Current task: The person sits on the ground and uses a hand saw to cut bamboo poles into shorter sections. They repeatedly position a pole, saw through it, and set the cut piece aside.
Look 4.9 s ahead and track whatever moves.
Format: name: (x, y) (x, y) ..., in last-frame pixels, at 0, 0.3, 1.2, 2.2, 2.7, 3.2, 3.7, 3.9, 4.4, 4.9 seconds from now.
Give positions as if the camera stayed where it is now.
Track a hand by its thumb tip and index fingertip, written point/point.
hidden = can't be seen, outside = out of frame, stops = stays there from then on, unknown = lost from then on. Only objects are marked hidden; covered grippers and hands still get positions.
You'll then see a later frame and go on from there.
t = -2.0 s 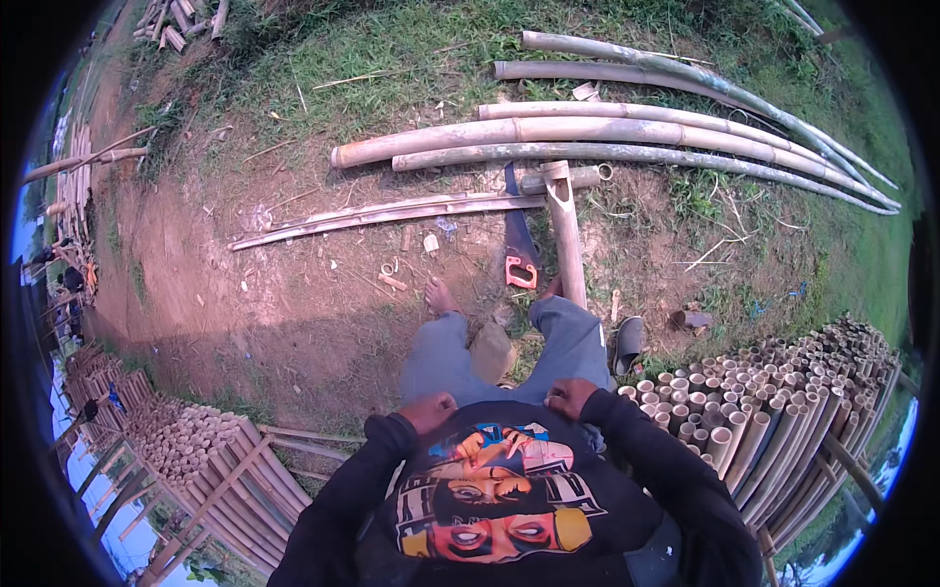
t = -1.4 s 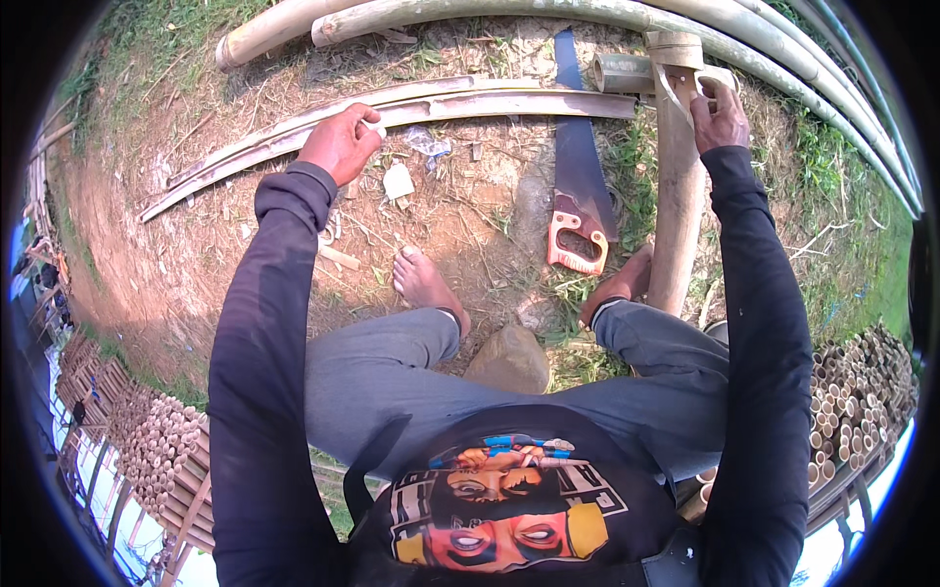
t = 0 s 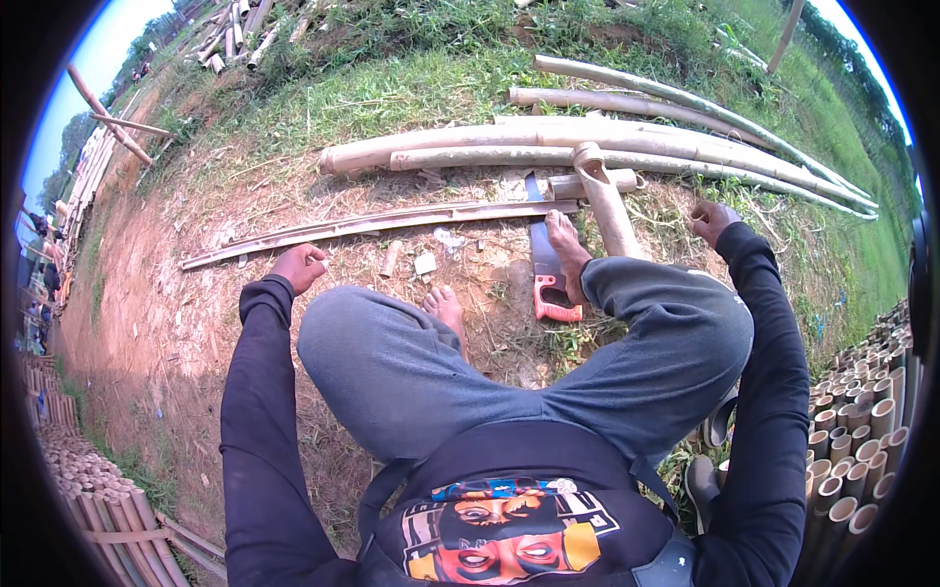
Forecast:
mottled green bamboo pole: (624, 160) (624, 160) (624, 160) (624, 160) (566, 126) (621, 72) (587, 139) (581, 71) (530, 114) (445, 134)
left hand: (324, 268)/(318, 258) (344, 258)/(340, 252) (405, 256)/(402, 253) (400, 243)/(399, 231) (443, 152)/(445, 175) (419, 78)/(419, 90) (203, 136)/(215, 145) (145, 203)/(169, 199) (270, 155)/(297, 146) (250, 190)/(278, 192)
right hand: (692, 226)/(696, 218) (678, 225)/(681, 219) (501, 349)/(493, 333) (680, 187)/(705, 169) (556, 273)/(557, 269) (547, 282)/(549, 275) (669, 171)/(648, 179) (688, 150)/(658, 146) (562, 150)/(518, 166) (592, 139)/(576, 150)

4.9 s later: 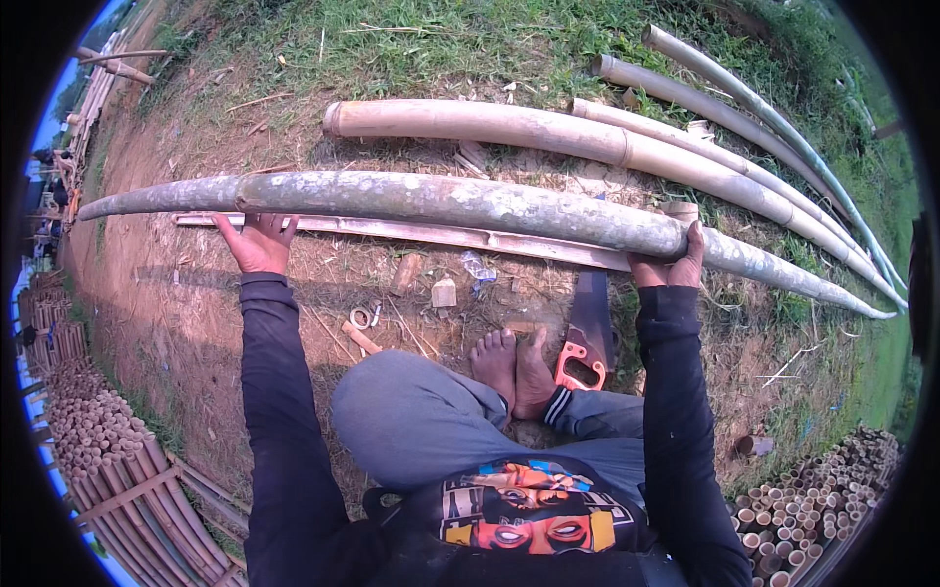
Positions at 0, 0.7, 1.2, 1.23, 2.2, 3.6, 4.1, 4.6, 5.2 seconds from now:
mottled green bamboo pole: (492, 204) (436, 195) (655, 237) stops
long split bamboo strip: (411, 232) (411, 232) (344, 253) (340, 255) (226, 275) (279, 191) (420, 190) (490, 207) (457, 202)
hand saw with orange handle: (589, 316) (589, 316) (589, 316) (589, 316) (589, 316) (589, 316) (589, 316) (589, 316) (573, 305)
left hand: (216, 212)/(258, 193) (414, 284)/(410, 286) (418, 281)/(416, 283) (412, 276)/(412, 280) (236, 206)/(246, 201) (265, 189)/(288, 175) (364, 199)/(409, 188) (526, 239)/(530, 182) (527, 209)/(516, 182)
right hand: (698, 224)/(669, 214) (574, 231)/(567, 230) (589, 285)/(587, 256) (587, 286)/(586, 260) (540, 304)/(543, 260) (417, 217)/(419, 179) (569, 235)/(571, 199) (580, 238)/(591, 205) (543, 361)/(545, 359)

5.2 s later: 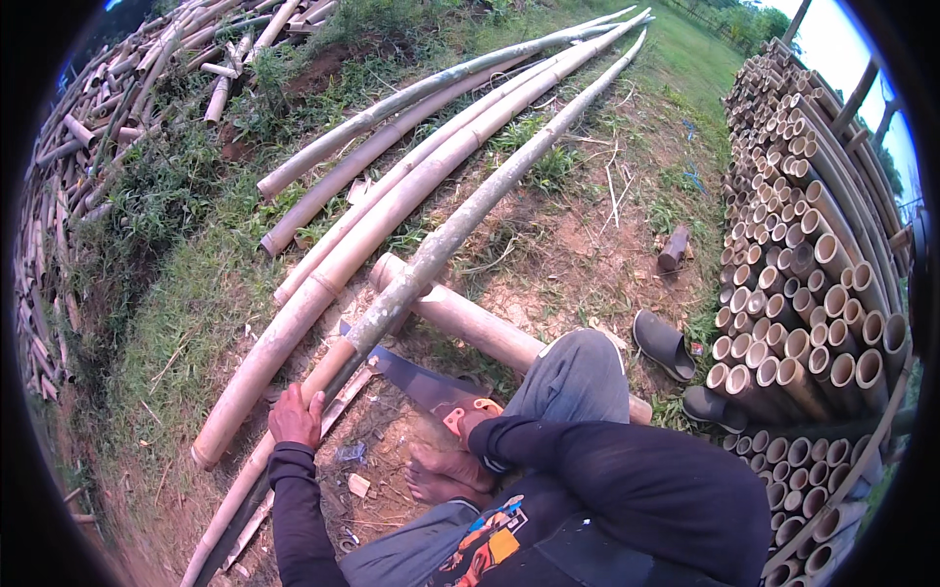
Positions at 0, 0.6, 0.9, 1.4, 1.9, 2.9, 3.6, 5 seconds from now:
mottled green bamboo pole: (389, 305) (389, 305) (389, 305) (389, 305) (389, 305) (389, 305) (389, 305) (340, 398)
long split bamboo strip: (261, 455) (245, 484) (247, 488) (250, 484) (258, 473) (257, 476) (302, 546) (321, 523)
hand saw with orange handle: (433, 390) (485, 392) (494, 329) (398, 360) (381, 352) (376, 349) (127, 287) (411, 285)
left hand: (318, 396)/(298, 389) (324, 387)/(301, 384) (325, 386)/(303, 386) (323, 387)/(299, 382) (323, 387)/(299, 383) (324, 388)/(299, 383) (356, 492)/(331, 476) (304, 458)/(289, 436)
right hand: (463, 441)/(466, 436) (566, 427)/(555, 412) (587, 412)/(579, 378) (444, 411)/(446, 374) (426, 401)/(422, 367) (417, 393)/(414, 360) (142, 328)/(142, 300) (456, 336)/(451, 317)

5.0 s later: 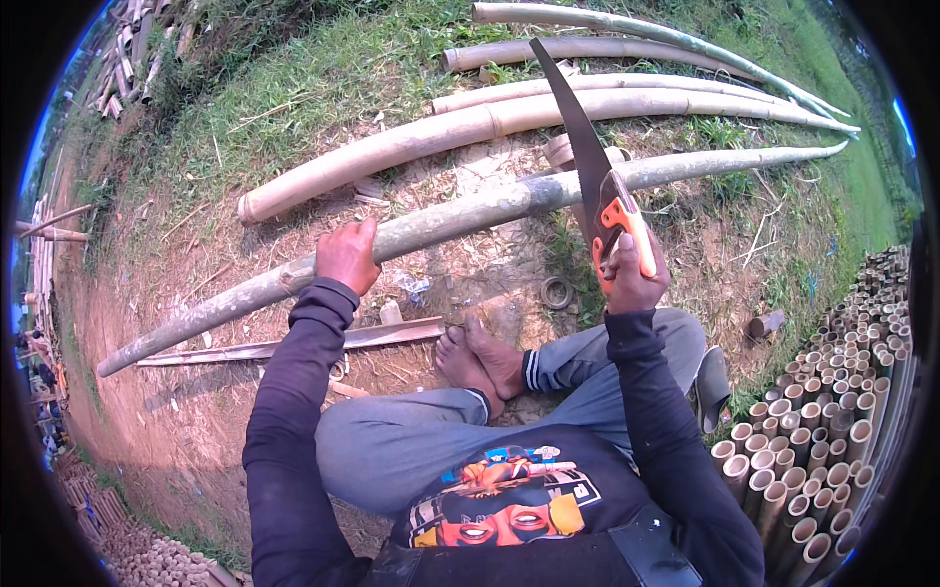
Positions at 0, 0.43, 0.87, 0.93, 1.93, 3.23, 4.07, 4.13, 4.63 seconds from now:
mottled green bamboo pole: (448, 220) (478, 187) (520, 181) (525, 180) (513, 176) stops
hand saw with orange handle: (593, 169) (598, 200) (597, 215) (596, 214) (609, 254) (569, 161) (614, 272) (618, 284) (617, 280)
left hand: (365, 255)/(366, 226) (405, 224)/(406, 199) (398, 234)/(397, 199) stops
right hand: (622, 236)/(621, 219) (635, 267)/(639, 247) (625, 275)/(632, 251) (624, 277)/(632, 251) (635, 311)/(640, 285) (600, 220)/(601, 209) (654, 352)/(648, 322) stops

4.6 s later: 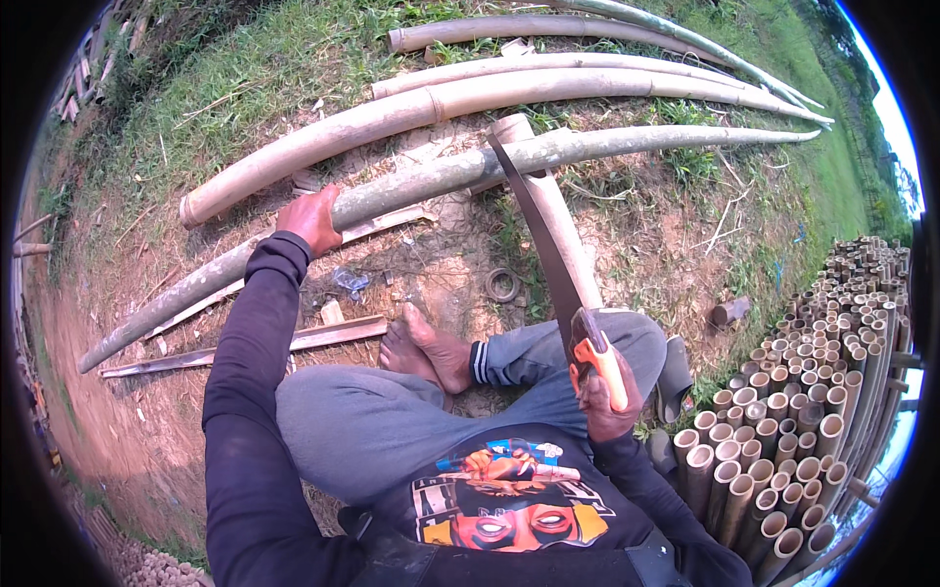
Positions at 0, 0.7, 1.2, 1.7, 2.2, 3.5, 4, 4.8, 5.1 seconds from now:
hand saw with orange handle: (561, 286) (535, 230) (510, 150) (516, 168) (524, 195) (530, 210) (519, 191) (523, 210) (534, 232)
right hand: (595, 364)/(591, 330) (568, 297)/(573, 272) (538, 199)/(543, 187) (549, 228)/(547, 220) (557, 254)/(553, 239) (559, 293)/(566, 277) (545, 271)/(552, 266) (558, 301)/(562, 286) (570, 312)/(575, 291)

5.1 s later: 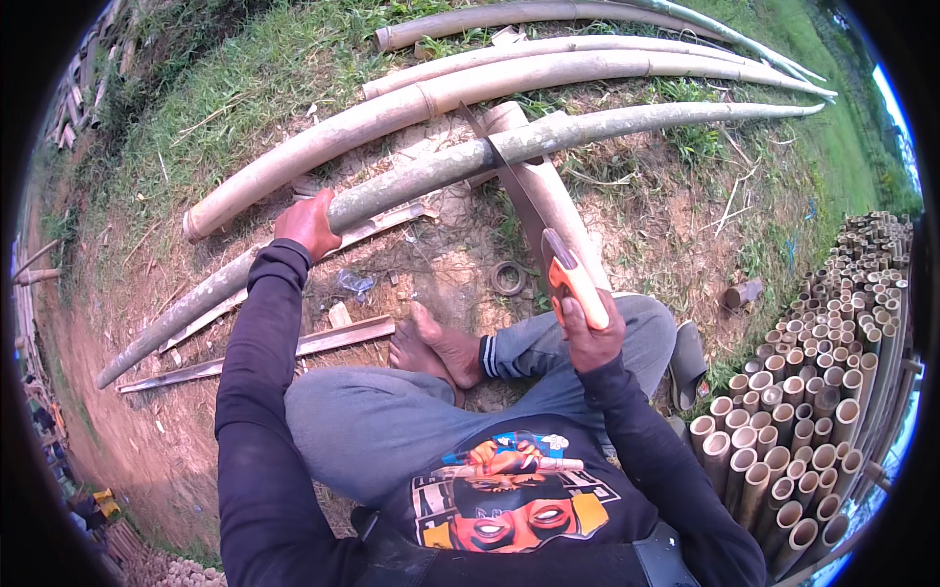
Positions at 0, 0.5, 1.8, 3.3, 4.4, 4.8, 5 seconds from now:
mottled green bamboo pole: (417, 178) (418, 177) (422, 178) (373, 204) (222, 298) (208, 311) (209, 312)
hand saw with orange handle: (532, 225) (524, 207) (520, 210) (530, 213) (480, 242) (479, 235) (472, 235)
left hand: (332, 235)/(328, 200) (333, 236)/(328, 200) (336, 237)/(330, 203) (348, 229)/(346, 205) (329, 320)/(323, 302) (290, 286)/(277, 260) (319, 255)/(306, 218)
right hand: (572, 306)/(578, 283) (570, 311)/(575, 298) (554, 287)/(563, 265) (569, 274)/(573, 260) (525, 300)/(524, 277) (521, 284)/(521, 270) (531, 262)/(531, 247)

